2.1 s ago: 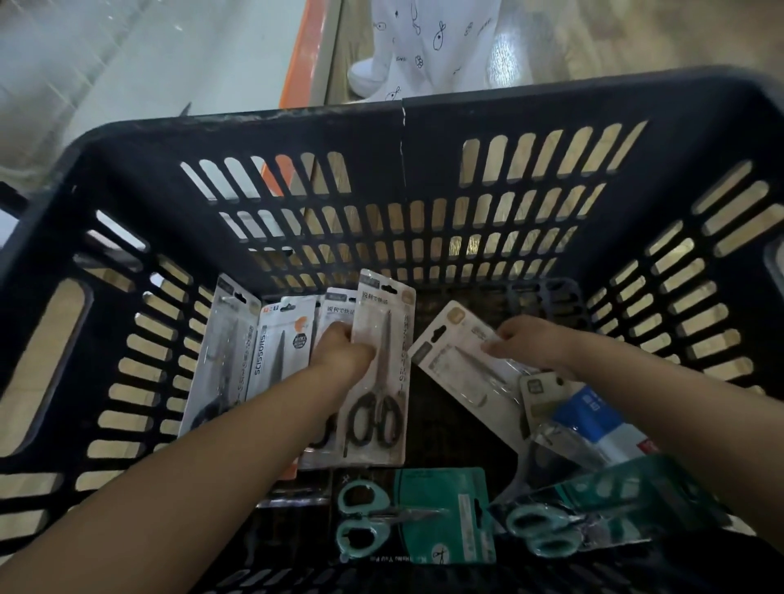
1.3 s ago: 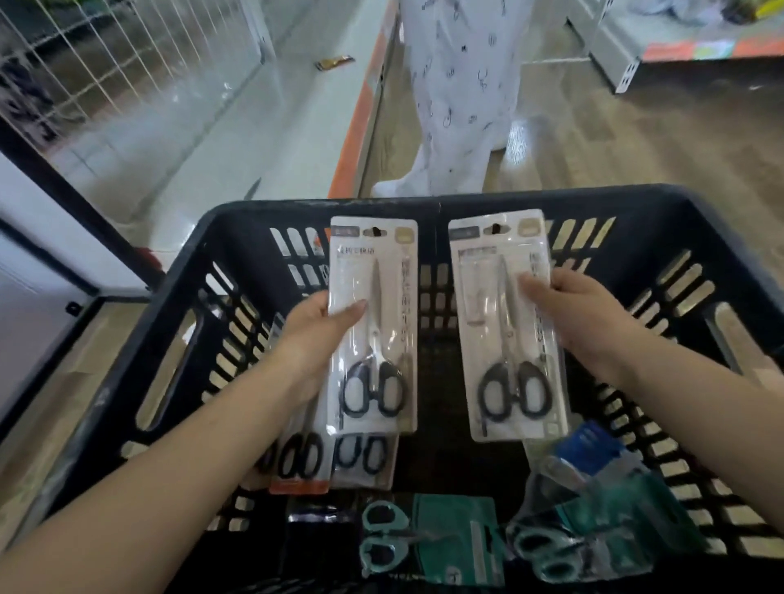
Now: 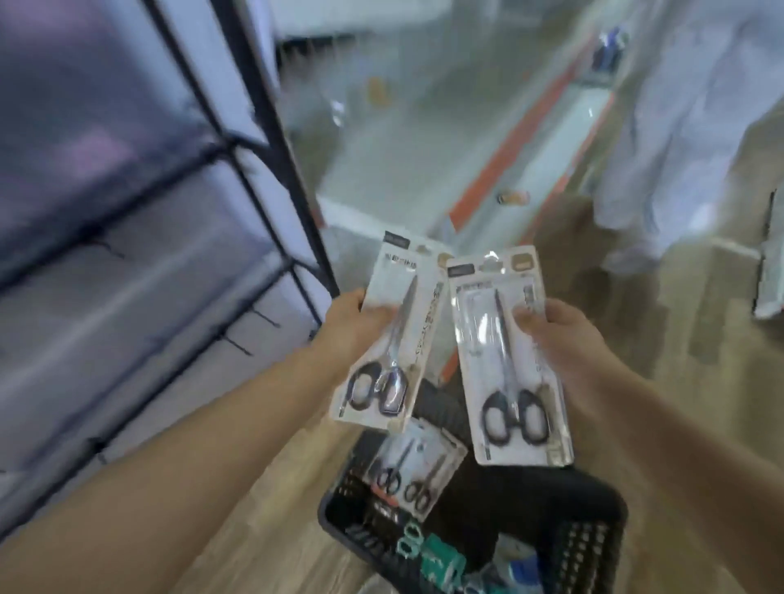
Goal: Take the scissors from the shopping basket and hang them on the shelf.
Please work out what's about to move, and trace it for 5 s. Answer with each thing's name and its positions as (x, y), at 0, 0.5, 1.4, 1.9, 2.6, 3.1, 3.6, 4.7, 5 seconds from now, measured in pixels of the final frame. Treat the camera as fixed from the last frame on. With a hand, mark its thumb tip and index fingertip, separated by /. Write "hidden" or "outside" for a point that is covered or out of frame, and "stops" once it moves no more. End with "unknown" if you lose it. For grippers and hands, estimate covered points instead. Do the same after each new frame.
white pack of black scissors: (392, 333) outside outside outside outside outside outside outside outside
white pack of black scissors: (507, 358) hidden hidden hidden outside outside stops
left hand: (394, 305)/(390, 304) outside outside outside outside outside outside outside outside
right hand: (513, 308)/(504, 321) (66, 488)/(76, 432) outside outside outside outside outside outside outside

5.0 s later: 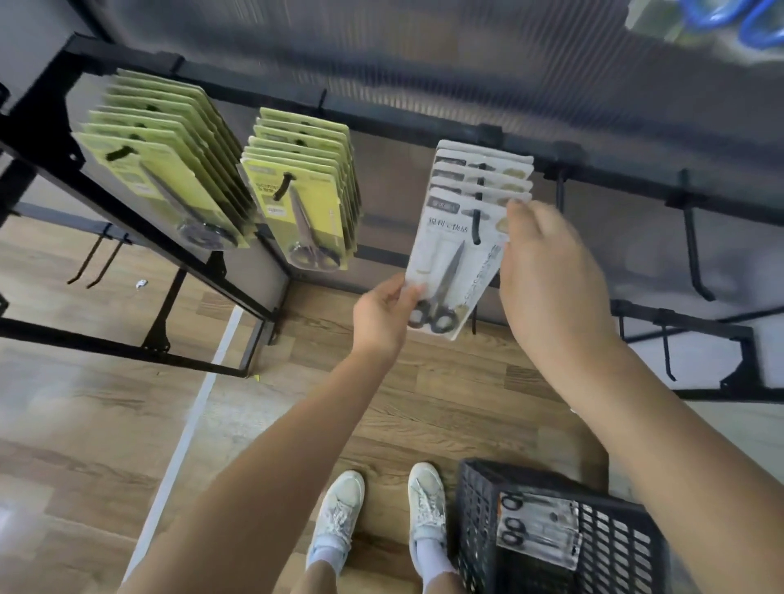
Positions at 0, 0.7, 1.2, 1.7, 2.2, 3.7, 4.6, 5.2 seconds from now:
white pack of black scissors: (453, 267) (462, 241) stops
orange-trimmed pack of black scissors: (537, 507) (537, 507) (537, 507) (537, 507) (537, 507) (537, 507) (525, 525) (522, 531)
white pack of black scissors: (538, 538) (538, 538) (538, 538) (538, 538) (538, 538) (538, 538) (526, 550) (520, 562)
left hand: (417, 283)/(416, 283) (463, 219)/(454, 181) unknown
right hand: (525, 256)/(515, 199) (656, 226)/(707, 145) unknown

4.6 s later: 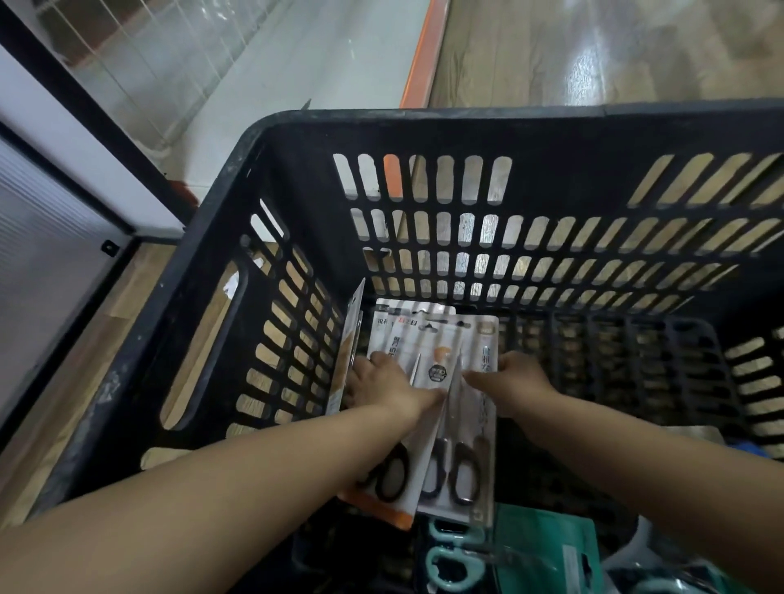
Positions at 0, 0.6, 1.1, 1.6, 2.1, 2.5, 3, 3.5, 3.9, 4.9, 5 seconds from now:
orange-trimmed pack of black scissors: (408, 416) (421, 427) (456, 381) (401, 229) (389, 268) (368, 348) hidden hidden hidden hidden hidden
white pack of black scissors: (463, 414) (490, 428) (580, 380) (631, 180) (510, 247) (542, 334) hidden hidden hidden hidden hidden
left hand: (444, 384)/(376, 350) (453, 389)/(390, 361) (470, 335)/(445, 316) (399, 194)/(409, 192) (377, 239)/(388, 236) (353, 307)/(365, 310) unknown
right hand: (459, 374)/(465, 378) (488, 378)/(484, 382) (558, 298)/(555, 309) (655, 93)/(605, 124) (519, 192)/(509, 208) (553, 286)/(540, 288) unknown

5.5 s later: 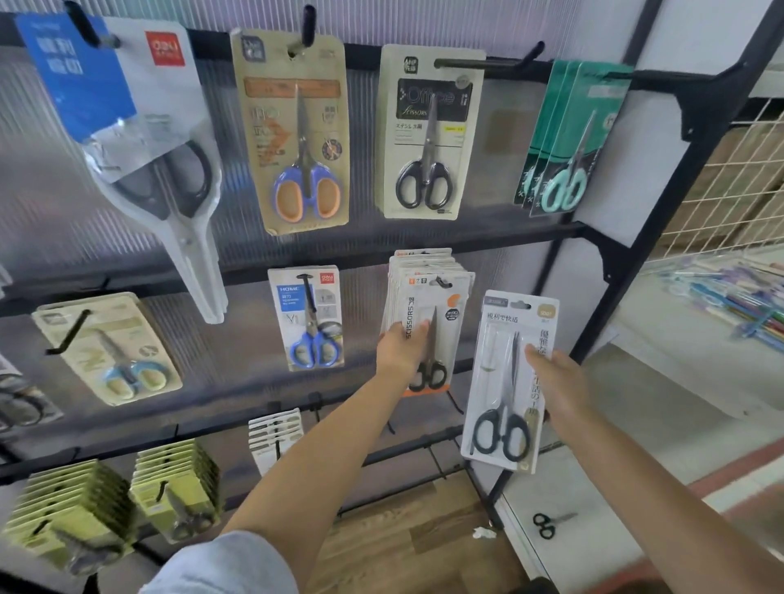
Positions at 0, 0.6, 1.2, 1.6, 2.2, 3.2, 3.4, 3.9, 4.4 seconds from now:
white pack of black scissors: (510, 381) (478, 425) outside outside (273, 537) (281, 499) (279, 497) (281, 469) (281, 464)
left hand: (420, 318)/(413, 334) (404, 400)/(398, 416) outside outside (250, 540)/(256, 553) (267, 515)/(268, 526) (263, 512)/(266, 523) (268, 483)/(267, 490) (254, 489)/(250, 493)
right hand: (527, 346)/(519, 349) (493, 386)/(486, 383) (369, 539)/(371, 555) (306, 480)/(308, 473) (288, 462)/(292, 464) (293, 452)/(301, 454) (289, 451)/(298, 453) (288, 435)/(303, 433) (300, 457)/(304, 438)

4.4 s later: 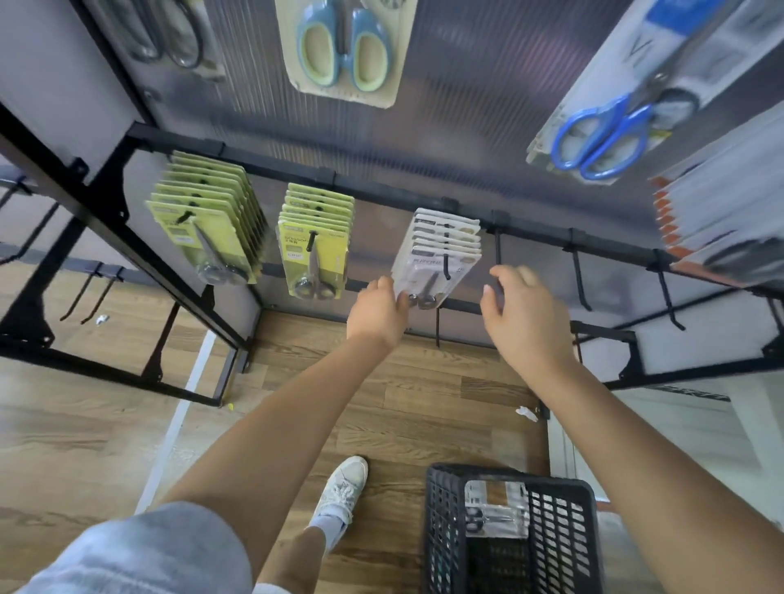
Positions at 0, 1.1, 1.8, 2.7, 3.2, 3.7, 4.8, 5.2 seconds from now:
white pack of black scissors: hidden hidden (527, 548) (492, 522) (489, 516) (493, 541) outside (567, 593)
white pack of black scissors: (495, 492) (495, 492) (495, 492) (488, 486) (491, 487) (492, 482) (570, 545) (562, 541)
left hand: (401, 289)/(389, 289) outside (503, 545)/(509, 535) (492, 507)/(504, 482) (494, 503)/(505, 483) (503, 494)/(509, 483) (575, 550)/(583, 550) (569, 544)/(573, 544)
right hand: (489, 284)/(491, 263) outside outside (496, 519)/(502, 520) (493, 506)/(505, 524) (502, 541)/(502, 542) outside outside/(576, 585)

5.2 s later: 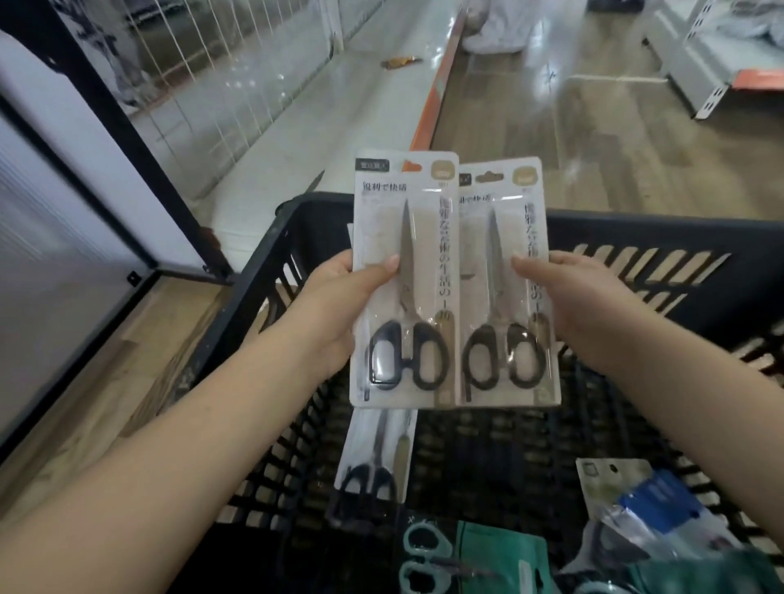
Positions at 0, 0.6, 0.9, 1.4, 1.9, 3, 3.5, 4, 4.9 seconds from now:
white pack of black scissors: (506, 284) (483, 288) (449, 99) hidden hidden hidden hidden hidden hidden
white pack of black scissors: (405, 279) (371, 317) (248, 126) hidden hidden hidden hidden hidden hidden
left hand: (400, 258)/(407, 252) (361, 305)/(363, 299) (219, 59)/(229, 70) unknown
right hand: (509, 256)/(492, 265) (490, 285)/(485, 287) (462, 74)/(453, 107) unknown

